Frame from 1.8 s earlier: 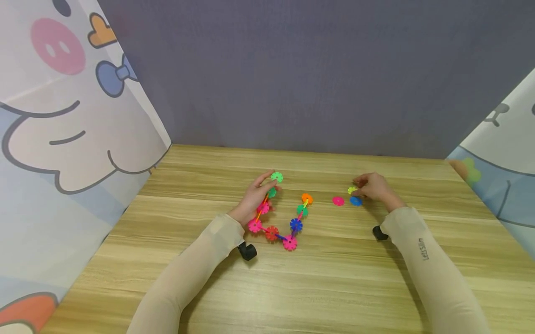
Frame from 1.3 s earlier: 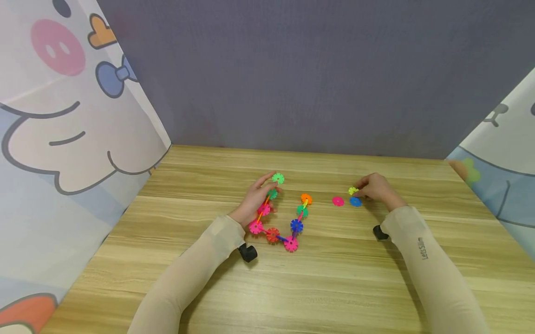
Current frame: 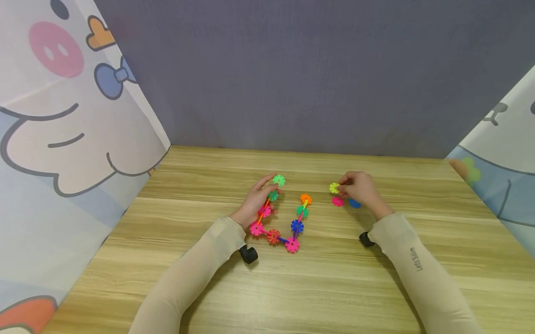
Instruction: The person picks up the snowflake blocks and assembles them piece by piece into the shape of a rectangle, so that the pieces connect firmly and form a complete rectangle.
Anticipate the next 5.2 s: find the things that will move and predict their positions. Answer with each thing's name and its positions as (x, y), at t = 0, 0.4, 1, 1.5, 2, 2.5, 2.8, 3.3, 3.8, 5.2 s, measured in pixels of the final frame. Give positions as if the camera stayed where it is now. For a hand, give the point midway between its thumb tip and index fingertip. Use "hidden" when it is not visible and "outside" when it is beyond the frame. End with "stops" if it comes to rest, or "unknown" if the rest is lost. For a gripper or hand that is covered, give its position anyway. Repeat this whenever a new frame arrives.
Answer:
multicolored snowflake block frame: (283, 218) (282, 218) (283, 218) (284, 218) (284, 219) (285, 218) (287, 219) (288, 221) (294, 219) (296, 223)
yellow snowflake block: (334, 188) (323, 189) (310, 189) (300, 189) (293, 186) (290, 185) (289, 185) (289, 186) (289, 186) (283, 189)
right hand: (342, 188) (331, 190) (315, 190) (305, 190) (297, 188) (294, 187) (294, 188) (294, 190) (293, 188) (322, 185)

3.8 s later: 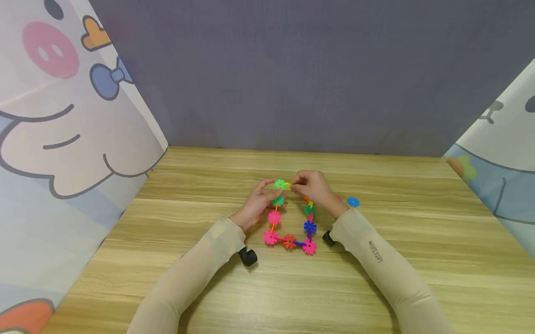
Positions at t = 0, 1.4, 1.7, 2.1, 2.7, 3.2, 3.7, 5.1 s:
pink snowflake block: (337, 200) (337, 200) (337, 200) (337, 200) (336, 199) (336, 200) (336, 200) (314, 193)
right hand: (291, 188) (319, 185) (328, 185) (337, 192) (338, 200) (338, 203) (339, 201) (319, 192)

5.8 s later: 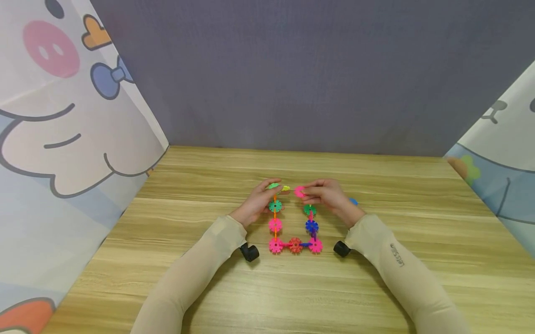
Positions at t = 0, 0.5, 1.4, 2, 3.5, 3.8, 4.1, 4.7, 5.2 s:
right hand: (304, 191) (300, 188) (298, 188) (297, 190) (305, 185) (313, 185) (321, 186) (339, 187) (349, 191)

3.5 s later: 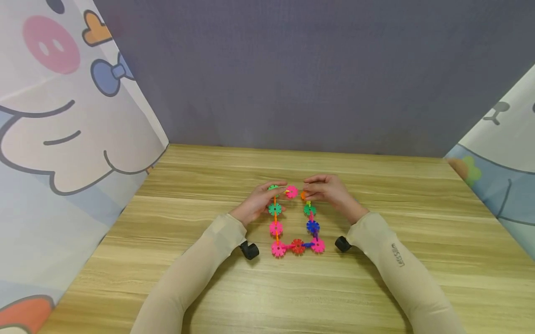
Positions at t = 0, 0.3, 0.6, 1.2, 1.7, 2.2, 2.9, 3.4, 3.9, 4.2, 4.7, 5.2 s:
blue snowflake block: (352, 202) (352, 202) (352, 202) (352, 202) (352, 202) (352, 203) (351, 202) (352, 201) (347, 200) (340, 198) (328, 195) (318, 196)
right hand: (306, 185) (314, 185) (322, 185) (340, 187) (350, 191) (354, 200) (354, 206) (355, 205) (352, 200) (345, 197) (333, 195) (323, 196)

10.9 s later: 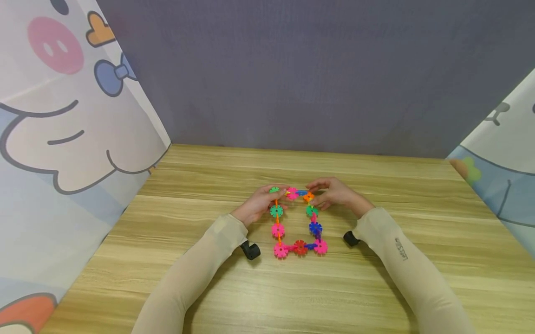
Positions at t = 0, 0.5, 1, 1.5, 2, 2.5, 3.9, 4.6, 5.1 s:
multicolored snowflake block frame: (296, 222) (297, 222) (297, 221) (297, 221) (297, 222) (297, 221) (295, 222) (291, 211) (288, 200)
pink snowflake block: (292, 194) (292, 193) (292, 193) (292, 194) (293, 194) (291, 193) (289, 195) (284, 183) (278, 174)
blue snowflake block: (302, 193) (302, 193) (302, 193) (302, 193) (302, 193) (301, 192) (299, 195) (293, 182) (286, 170)
left hand: (287, 190) (288, 191) (288, 191) (288, 190) (288, 190) (288, 189) (286, 192) (279, 181) (271, 171)

